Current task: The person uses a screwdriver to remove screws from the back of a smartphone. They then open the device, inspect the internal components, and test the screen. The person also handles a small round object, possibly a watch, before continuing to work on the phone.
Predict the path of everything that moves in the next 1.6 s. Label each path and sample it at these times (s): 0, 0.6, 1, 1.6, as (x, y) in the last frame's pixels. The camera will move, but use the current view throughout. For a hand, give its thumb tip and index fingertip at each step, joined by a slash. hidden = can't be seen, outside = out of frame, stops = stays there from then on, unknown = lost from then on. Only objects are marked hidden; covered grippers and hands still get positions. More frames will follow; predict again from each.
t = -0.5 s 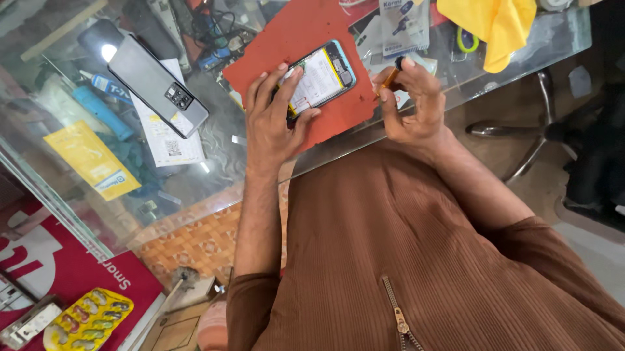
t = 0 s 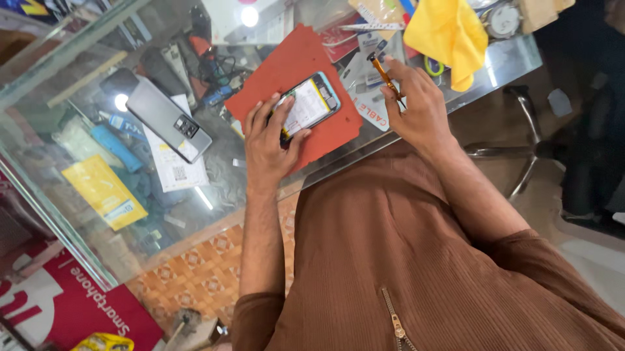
small orange screwdriver with black cap: (386, 78) (490, 84) (538, 60) (588, 11)
left hand: (309, 129)/(288, 99) (319, 101)/(311, 90) (448, 90)/(445, 70) (495, 41)/(495, 12)
right hand: (387, 89)/(390, 58) (490, 90)/(489, 79) (534, 61)/(531, 60) (583, 17)/(570, 19)

